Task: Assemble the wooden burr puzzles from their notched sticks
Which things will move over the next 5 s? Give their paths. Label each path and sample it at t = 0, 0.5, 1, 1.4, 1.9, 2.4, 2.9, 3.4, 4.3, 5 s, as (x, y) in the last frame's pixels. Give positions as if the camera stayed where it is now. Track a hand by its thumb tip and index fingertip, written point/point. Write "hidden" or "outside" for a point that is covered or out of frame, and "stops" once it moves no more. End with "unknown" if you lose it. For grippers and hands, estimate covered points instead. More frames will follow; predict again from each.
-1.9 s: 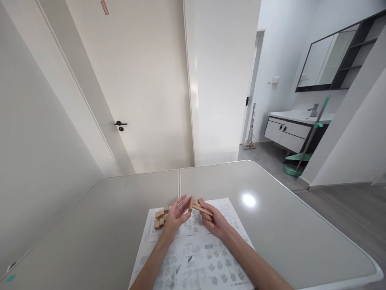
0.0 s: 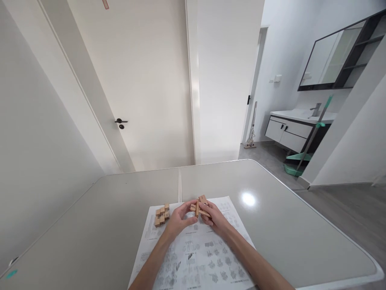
reddish wooden cross burr puzzle: (200, 207) (200, 208) (200, 206) (196, 206) (193, 208) stops
left hand: (198, 218)/(198, 201) (199, 220)/(198, 201) (194, 206)/(196, 211) (191, 204)/(192, 209) (186, 202)/(189, 209) (187, 201)/(190, 208) (184, 201)/(186, 206) (186, 201)/(188, 206) stops
right hand: (200, 202)/(199, 207) (200, 201)/(200, 208) (201, 201)/(202, 206) (199, 202)/(200, 208) (195, 207)/(193, 212) (195, 207)/(196, 214) (196, 206)/(193, 210) (196, 207)/(194, 208) (192, 210)/(193, 216) (192, 210)/(198, 218)

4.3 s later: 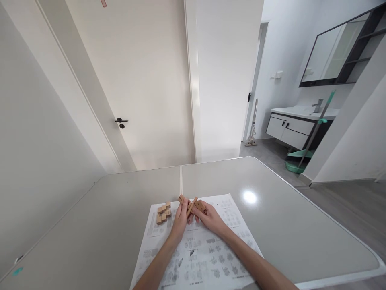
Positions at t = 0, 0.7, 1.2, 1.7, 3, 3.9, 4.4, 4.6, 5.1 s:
left hand: (187, 199)/(191, 207) (189, 199)/(190, 206) (186, 198)/(192, 206) (185, 197)/(189, 205) (191, 200)/(195, 207) (192, 202)/(196, 208) (189, 200)/(193, 206) (185, 199)/(189, 197) (184, 199)/(192, 197)
right hand: (193, 207)/(194, 213) (193, 207)/(200, 215) (194, 207)/(198, 214) (203, 196)/(200, 204) (204, 196)/(207, 205) (203, 200)/(204, 207) (199, 203)/(198, 209) (198, 203)/(197, 207) (196, 207)/(196, 211)

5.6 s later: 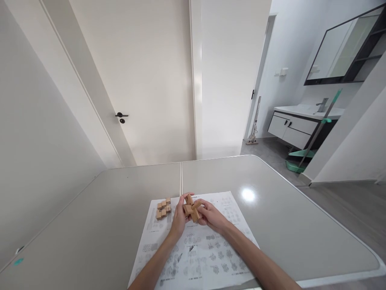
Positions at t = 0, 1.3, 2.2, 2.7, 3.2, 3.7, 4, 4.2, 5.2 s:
reddish wooden cross burr puzzle: (192, 209) (197, 204) (198, 194) (216, 187) (220, 188) stops
pale notched wooden stick: (159, 211) (159, 211) (159, 211) (159, 211) (159, 211) (159, 211) (159, 211) (160, 211) (171, 211)
pale notched wooden stick: (168, 205) (168, 205) (168, 205) (168, 205) (168, 205) (168, 205) (171, 206) (172, 206) (179, 209)
pale notched wooden stick: (163, 209) (163, 209) (163, 209) (163, 209) (163, 209) (163, 209) (166, 209) (167, 209) (174, 210)
left hand: (183, 196)/(192, 195) (193, 201)/(198, 197) (185, 194)/(192, 193) (186, 195)/(194, 197) (189, 195)/(198, 203) (195, 199)/(200, 207) (185, 200)/(185, 203) (174, 202)/(175, 203) (185, 215)/(179, 204)
right hand: (195, 205)/(195, 208) (199, 201)/(194, 202) (204, 195)/(204, 193) (215, 188)/(220, 191) (217, 187)/(224, 189) (201, 198)/(207, 202) (196, 207)/(200, 209) stops

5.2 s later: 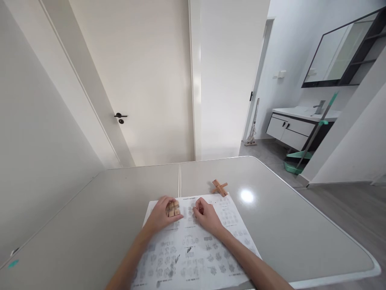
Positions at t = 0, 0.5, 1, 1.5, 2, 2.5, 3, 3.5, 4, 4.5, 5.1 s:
pale notched wooden stick: (169, 211) (191, 213) (190, 205) (189, 203) (191, 204) (191, 203) (191, 202) (190, 201) (189, 199) (190, 197) (187, 204)
pale notched wooden stick: (177, 209) (200, 214) (200, 213) (201, 207) (193, 200) (190, 203) (189, 203) (187, 203) (187, 202) (185, 201) (189, 206)
pale notched wooden stick: (173, 210) (195, 214) (193, 220) stops
left hand: (183, 215)/(178, 204) (204, 229)/(199, 202) (193, 216)/(191, 198) (192, 210)/(188, 194) (195, 213)/(190, 197) (194, 211)/(189, 196) (193, 210)/(189, 192) (191, 206)/(190, 198) (191, 204)/(193, 202) (189, 202)/(190, 204) (190, 204)/(191, 212)
right hand: (196, 208)/(199, 210) (202, 200)/(205, 201) (198, 206)/(198, 208) (200, 200)/(199, 202) (199, 197)/(198, 197) (195, 202)/(194, 199) (196, 201)/(193, 202) (195, 202)/(193, 201) (194, 203)/(193, 202) (191, 205)/(193, 203) (196, 199)/(196, 206)

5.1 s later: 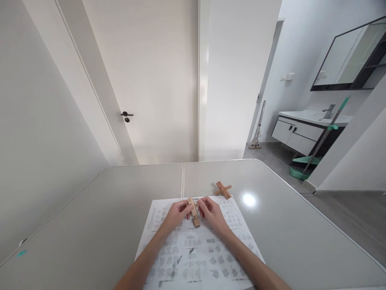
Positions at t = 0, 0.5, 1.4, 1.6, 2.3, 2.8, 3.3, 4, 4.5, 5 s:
pale notched wooden stick: (192, 207) (193, 205) (192, 205) (192, 205) (185, 196) (182, 195) (187, 197) (188, 200) (190, 202) (190, 203)
pale notched wooden stick: (196, 222) (196, 222) (196, 222) (196, 222) (196, 222) (196, 217) (196, 203) stops
left hand: (193, 204)/(194, 213) (192, 201)/(194, 211) (192, 200)/(192, 211) (193, 201)/(191, 212) (186, 196)/(188, 203) (183, 194)/(183, 202) (187, 196)/(188, 202) (189, 200)/(191, 197) (197, 213)/(194, 197) (198, 215)/(196, 198)
right hand: (199, 200)/(199, 207) (197, 202)/(198, 208) (198, 202)/(201, 211) (198, 202)/(200, 212) (196, 204)/(198, 208) (195, 224)/(197, 216) (200, 205)/(199, 207) (199, 206)/(198, 204) (201, 205)/(196, 201) (199, 208)/(193, 205)

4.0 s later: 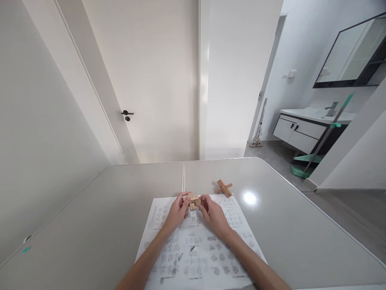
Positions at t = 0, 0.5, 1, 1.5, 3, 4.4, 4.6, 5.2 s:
pale notched wooden stick: (192, 203) (192, 205) (193, 203) (194, 204) (212, 189) stops
pale notched wooden stick: (189, 198) (191, 200) (191, 201) (191, 200) (211, 187) stops
pale notched wooden stick: (197, 201) (197, 202) (196, 203) (195, 202) (213, 189) stops
left hand: (190, 198)/(192, 195) (198, 211)/(195, 195) (199, 213)/(197, 196) (199, 213)/(196, 195) (194, 202)/(195, 201) stops
right hand: (200, 204)/(199, 202) (202, 203)/(197, 199) (200, 206)/(194, 203) (201, 201)/(198, 200) (200, 200)/(204, 205) (207, 191)/(211, 202) (208, 191)/(210, 201) (223, 184)/(219, 195)

